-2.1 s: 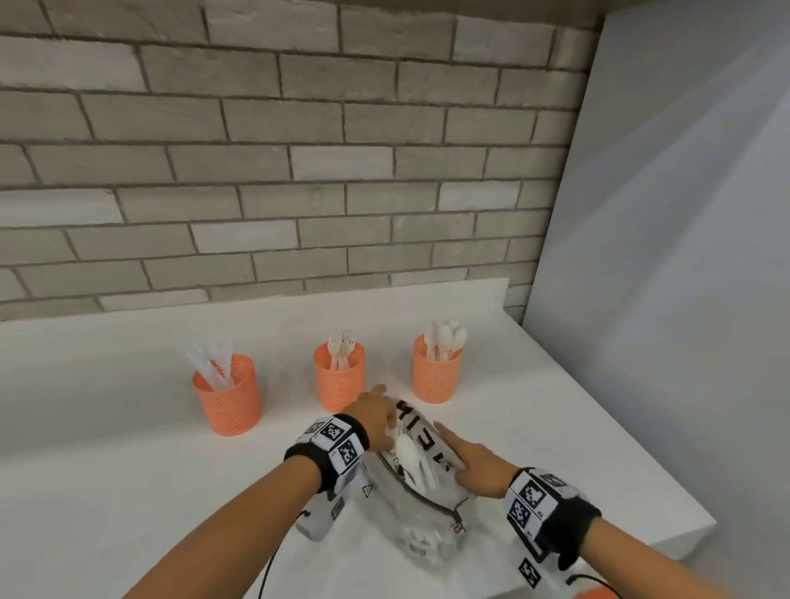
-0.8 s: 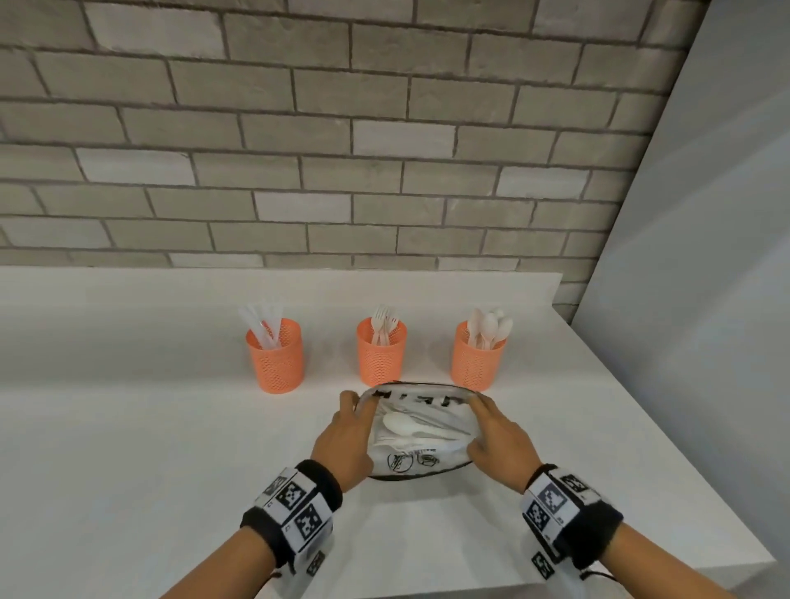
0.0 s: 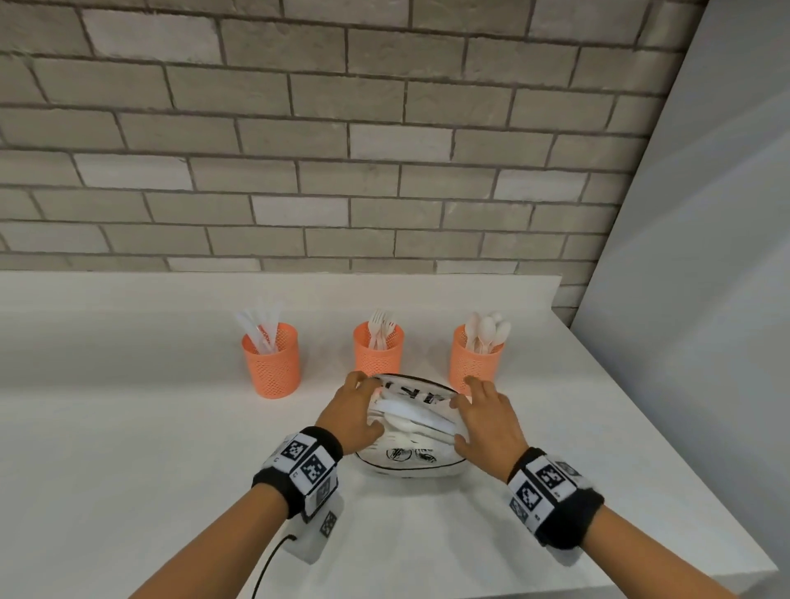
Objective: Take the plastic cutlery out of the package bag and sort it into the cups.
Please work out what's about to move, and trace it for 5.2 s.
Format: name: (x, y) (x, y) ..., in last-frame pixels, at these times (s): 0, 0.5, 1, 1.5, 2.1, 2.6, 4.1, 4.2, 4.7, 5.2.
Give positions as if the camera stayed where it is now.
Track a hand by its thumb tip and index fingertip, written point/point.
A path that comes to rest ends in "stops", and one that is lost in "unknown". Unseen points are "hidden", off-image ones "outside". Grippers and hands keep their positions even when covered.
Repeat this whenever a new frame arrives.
clear plastic bag with black trim: (415, 429) (406, 428) (405, 429) (405, 429) (395, 432) (396, 433) (389, 439) (387, 445) (393, 439) (393, 439)
bunch of white plastic cutlery: (415, 419) (396, 425) (392, 424) (392, 427) (383, 424) (384, 418) (386, 414) (386, 403) (438, 329) (419, 331)
left hand: (380, 422)/(382, 380) (366, 437)/(361, 389) (371, 443)/(361, 388) (363, 443)/(357, 391) (349, 437)/(348, 391) (346, 431)/(348, 386) (345, 434)/(346, 387) (344, 441)/(344, 394) (345, 361)/(363, 359) (396, 373)/(424, 371)
right hand: (460, 449)/(454, 411) (409, 441)/(415, 406) (407, 448)/(414, 420) (401, 444)/(407, 417) (396, 443)/(399, 423) (397, 442)/(406, 436) (391, 447)/(380, 409) (387, 438)/(382, 423) (409, 327)/(412, 331) (390, 333)/(400, 328)

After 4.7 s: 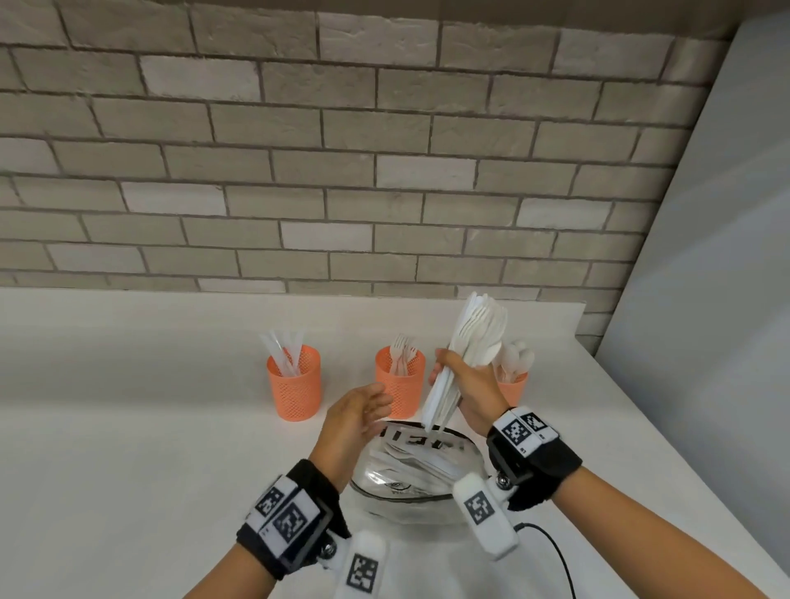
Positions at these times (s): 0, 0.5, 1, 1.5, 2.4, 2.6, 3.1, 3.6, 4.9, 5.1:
bunch of white plastic cutlery: (463, 358) (444, 361) (438, 362) (443, 369) (438, 386) (438, 387) (438, 391) (447, 375) (444, 387) (441, 386)
pair of white plastic knives: hidden hidden hidden hidden (408, 340) (406, 340) (364, 318) (372, 375) (336, 337) (279, 333)
left hand: (370, 388)/(387, 387) (420, 402)/(449, 401) (413, 393)/(450, 397) (400, 346)/(406, 352) (394, 319)/(405, 326) (401, 326)/(407, 339) (339, 286)/(355, 291) (384, 350)/(395, 348) (335, 312)/(347, 318) (297, 316)/(300, 327)
right hand: (434, 355)/(436, 360) (415, 361)/(426, 357) (408, 374)/(411, 367) (423, 392)/(426, 387) (416, 401)/(422, 399) (414, 403)/(422, 402) (420, 413)/(421, 411) (431, 398)/(436, 394) (420, 388)/(423, 391) (417, 382)/(418, 385)

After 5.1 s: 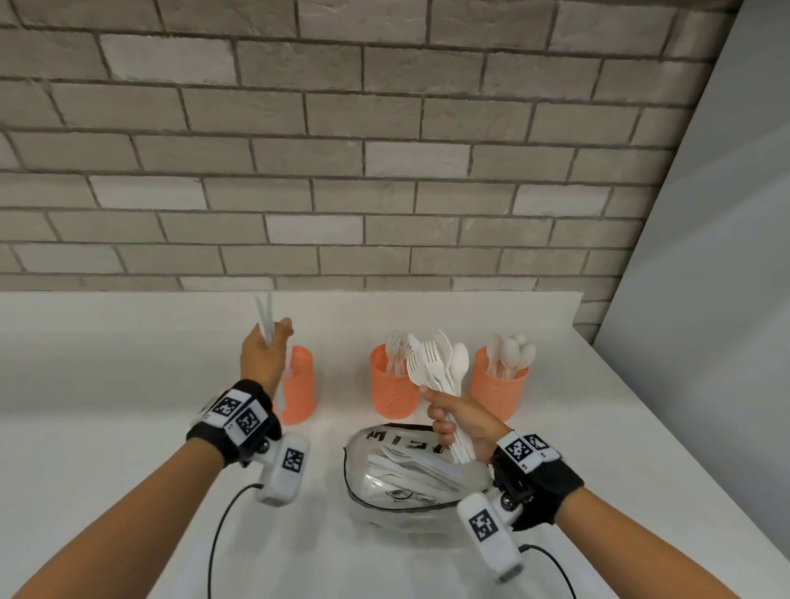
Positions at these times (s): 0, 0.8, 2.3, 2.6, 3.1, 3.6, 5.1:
bunch of white plastic cutlery: (442, 388) (442, 387) (431, 393) (426, 391) (425, 386) (427, 384) (425, 391)
pair of white plastic knives: (268, 336) (283, 341) hidden hidden hidden hidden hidden
white plastic knife: hidden (415, 349) (386, 357) (368, 350) (267, 302) (291, 348) hidden
left hand: (286, 318)/(290, 329) (295, 331)/(284, 323) (389, 347)/(391, 348) (365, 334)/(368, 334) (265, 285)/(248, 273) (282, 348)/(281, 323) (404, 370)/(412, 386)
right hand: (417, 384)/(417, 387) (419, 388)/(416, 387) (412, 405)/(417, 410) (409, 398)/(410, 406) (408, 382)/(409, 393) (419, 366)/(405, 395) (413, 381)/(402, 405)

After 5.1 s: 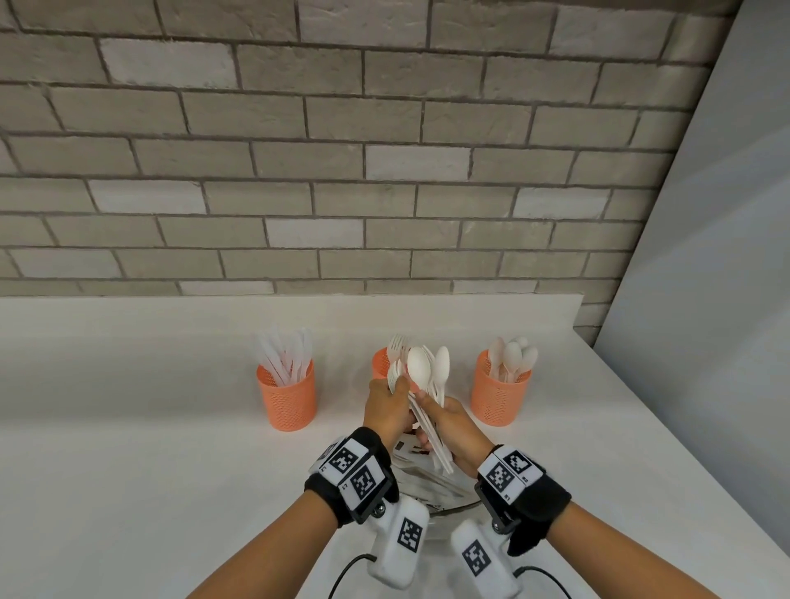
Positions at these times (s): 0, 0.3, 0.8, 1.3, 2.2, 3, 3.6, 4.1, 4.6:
bunch of white plastic cutlery: (428, 395) (429, 394) (438, 392) (445, 397) (448, 399) (546, 321) (508, 357) hidden hidden
bunch of white plastic forks: (401, 389) (398, 394) (360, 367) (391, 389) (376, 376) (354, 305) (403, 351) (405, 356) (408, 360)
left hand: (406, 374)/(414, 390) (404, 379)/(417, 386) (381, 353)/(390, 345) (416, 367)/(417, 380) (393, 359)/(399, 364) (354, 273)/(364, 288) (397, 352)/(404, 338) (417, 341)/(392, 325) (378, 388)/(379, 389)
right hand: (416, 386)/(405, 410) (415, 390)/(402, 400) (426, 386)/(405, 397) (437, 375)/(435, 414) (431, 401)/(413, 406) (536, 306)/(517, 306) (500, 358)/(505, 338) (494, 342)/(515, 316) (426, 436)/(425, 440)

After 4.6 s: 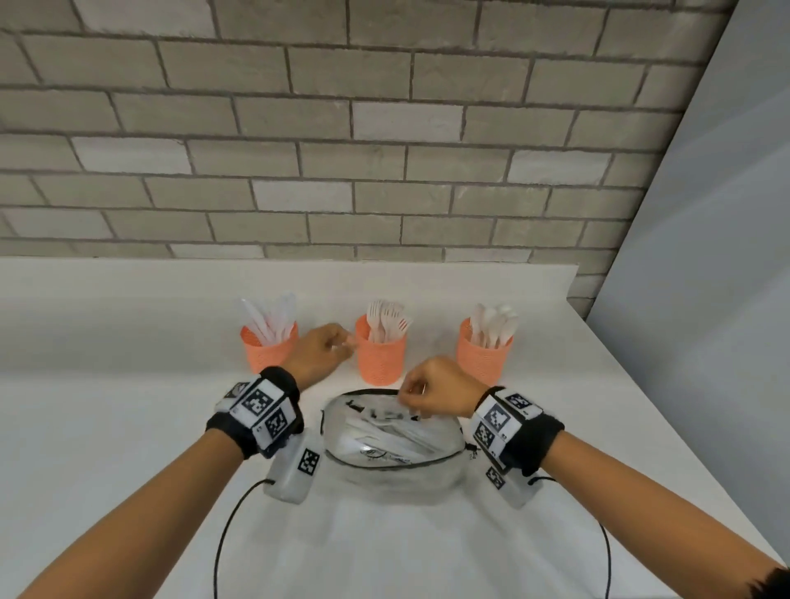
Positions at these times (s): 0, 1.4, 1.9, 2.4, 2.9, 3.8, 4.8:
clear plastic bag with black trim: (395, 440) (378, 454) (375, 458) (374, 452) (374, 450) (371, 450) (378, 456)
handful of white plastic cutlery: (393, 436) (367, 434) (371, 430) (368, 424) (367, 423) (372, 406) (422, 332)
left hand: (354, 348)/(355, 349) (328, 457)/(344, 414) (321, 455)/(336, 413) (324, 446)/(332, 410) (324, 439)/(325, 405) (329, 439)/(323, 404) (398, 365)/(425, 361)
right hand: (399, 395)/(399, 399) (383, 460)/(392, 434) (390, 458)/(398, 421) (385, 457)/(391, 430) (383, 450)/(385, 420) (368, 438)/(368, 397) (382, 340)/(391, 322)

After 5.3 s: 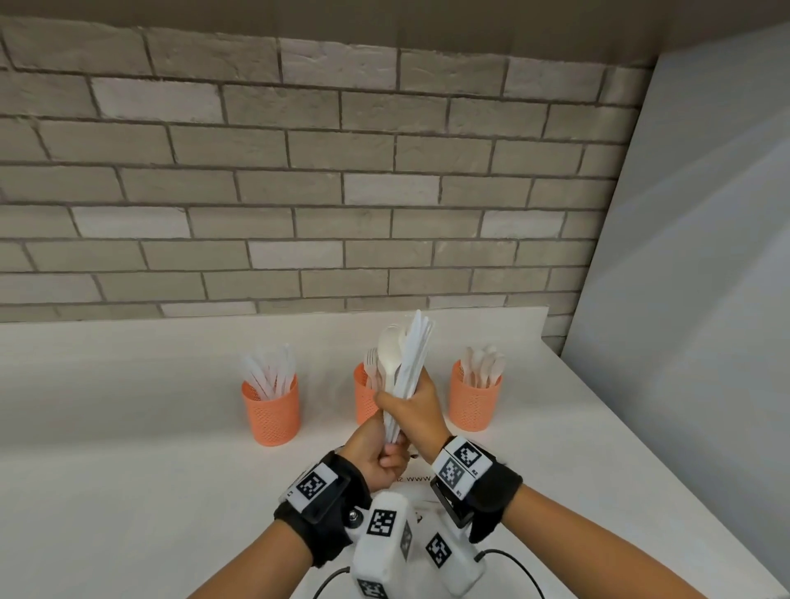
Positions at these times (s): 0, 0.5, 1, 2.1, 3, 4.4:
handful of white plastic cutlery: (404, 374) (397, 389) (419, 409) (432, 410) (421, 405) (412, 386)
few white plastic knives: hidden (388, 381) (409, 410) (384, 396) (371, 402) (281, 371)
left hand: (395, 401)/(407, 424) (409, 443)/(408, 457) (381, 386)/(384, 386) (375, 367)/(381, 372) (386, 381)/(390, 389) (265, 352)/(272, 341)
right hand: (373, 393)/(386, 368) (363, 401)/(370, 403) (384, 413)/(393, 419) (398, 406)/(392, 404) (393, 397)/(387, 410) (390, 389)/(385, 389)

